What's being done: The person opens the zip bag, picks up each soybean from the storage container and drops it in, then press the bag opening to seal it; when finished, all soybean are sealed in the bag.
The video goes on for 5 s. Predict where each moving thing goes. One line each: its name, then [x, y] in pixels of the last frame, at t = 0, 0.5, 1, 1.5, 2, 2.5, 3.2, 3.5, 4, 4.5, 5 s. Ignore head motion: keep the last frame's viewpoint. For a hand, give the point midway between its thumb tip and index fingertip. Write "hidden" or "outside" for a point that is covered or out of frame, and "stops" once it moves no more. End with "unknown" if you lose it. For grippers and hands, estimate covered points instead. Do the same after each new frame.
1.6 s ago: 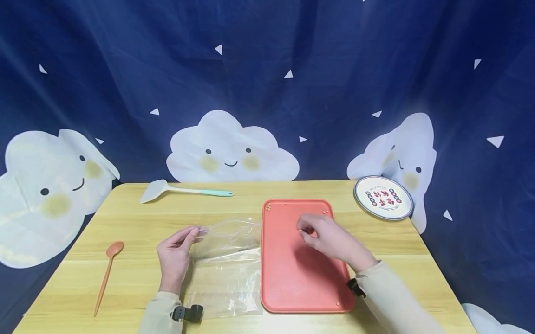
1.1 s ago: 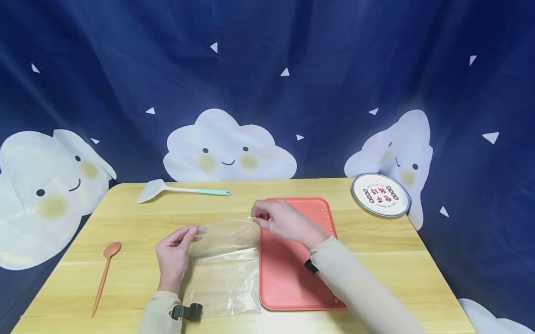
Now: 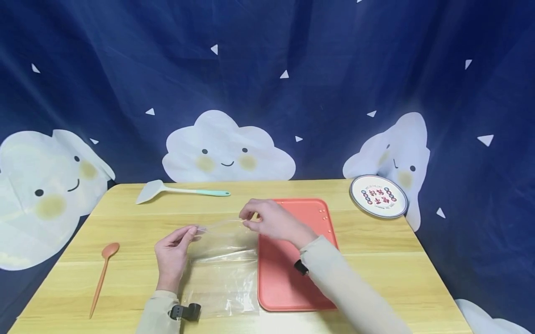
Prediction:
soybean: [334, 301] [334, 301] [334, 301] [334, 301] [333, 300] [322, 278] [288, 229] [265, 219] [232, 223] hidden hidden
right hand: [240, 223] [279, 236] [315, 270] [333, 300] [330, 302] [321, 281] [286, 231] [263, 221] [230, 225] [231, 224] [283, 218]

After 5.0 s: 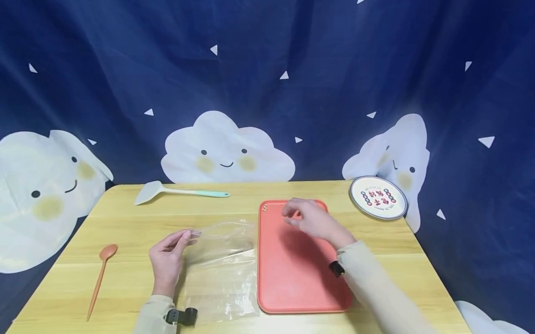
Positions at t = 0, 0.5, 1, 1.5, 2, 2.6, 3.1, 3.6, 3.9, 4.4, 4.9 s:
soybean: hidden hidden hidden hidden [327, 231] [312, 220] [276, 213] [235, 224] [225, 231] hidden hidden
right hand: [282, 220] [320, 227] [327, 232] [327, 233] [325, 232] [309, 222] [273, 215] [234, 227] [221, 233] [228, 231] [282, 213]

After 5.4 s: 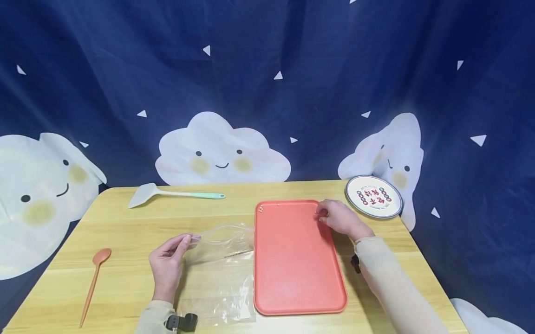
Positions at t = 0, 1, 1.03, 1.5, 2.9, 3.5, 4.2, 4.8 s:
soybean: hidden [320, 220] [320, 219] [312, 213] [228, 227] [224, 235] hidden hidden
right hand: [318, 218] [320, 220] [319, 219] [310, 213] [225, 228] [222, 238] [272, 216] [314, 220]

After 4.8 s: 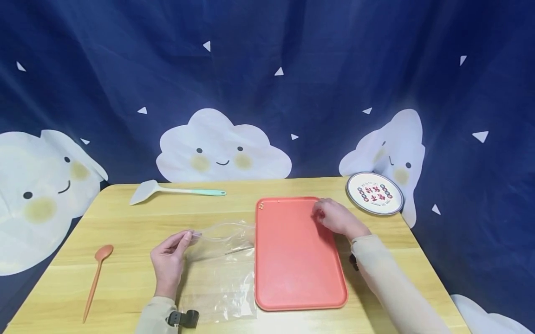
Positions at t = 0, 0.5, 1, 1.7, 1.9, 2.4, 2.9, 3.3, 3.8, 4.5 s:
soybean: hidden [321, 217] [321, 216] [312, 215] [305, 214] [281, 215] [244, 215] [225, 225] hidden hidden
right hand: [315, 217] [320, 218] [320, 217] [309, 216] [303, 214] [278, 215] [241, 218] [222, 227] [224, 228] [291, 206]

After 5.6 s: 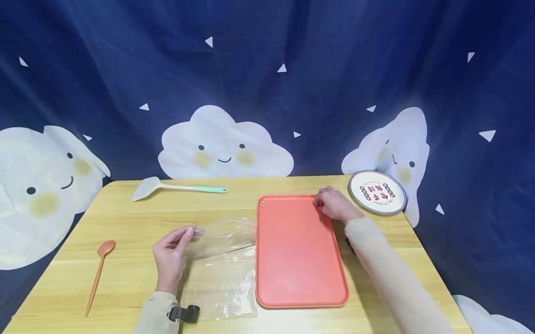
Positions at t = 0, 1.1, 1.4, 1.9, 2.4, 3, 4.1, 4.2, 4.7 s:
soybean: hidden [314, 202] [305, 201] [283, 204] [255, 210] [230, 225] hidden hidden hidden
right hand: [318, 207] [310, 201] [301, 200] [280, 204] [252, 211] [226, 227] [290, 199] [298, 200] [318, 207]

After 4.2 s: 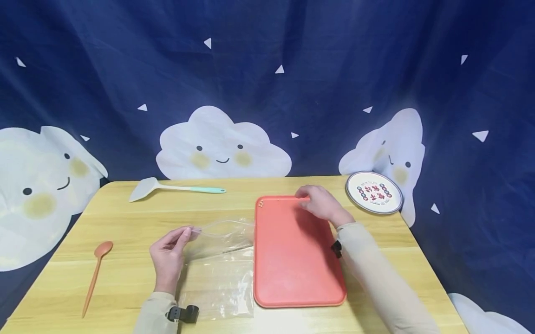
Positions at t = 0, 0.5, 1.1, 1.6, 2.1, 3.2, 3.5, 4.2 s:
soybean: hidden hidden hidden [318, 206] [320, 205] [281, 205] [261, 208] [223, 226]
right hand: [296, 200] [315, 207] [317, 207] [316, 206] [318, 205] [277, 205] [257, 209] [220, 228]

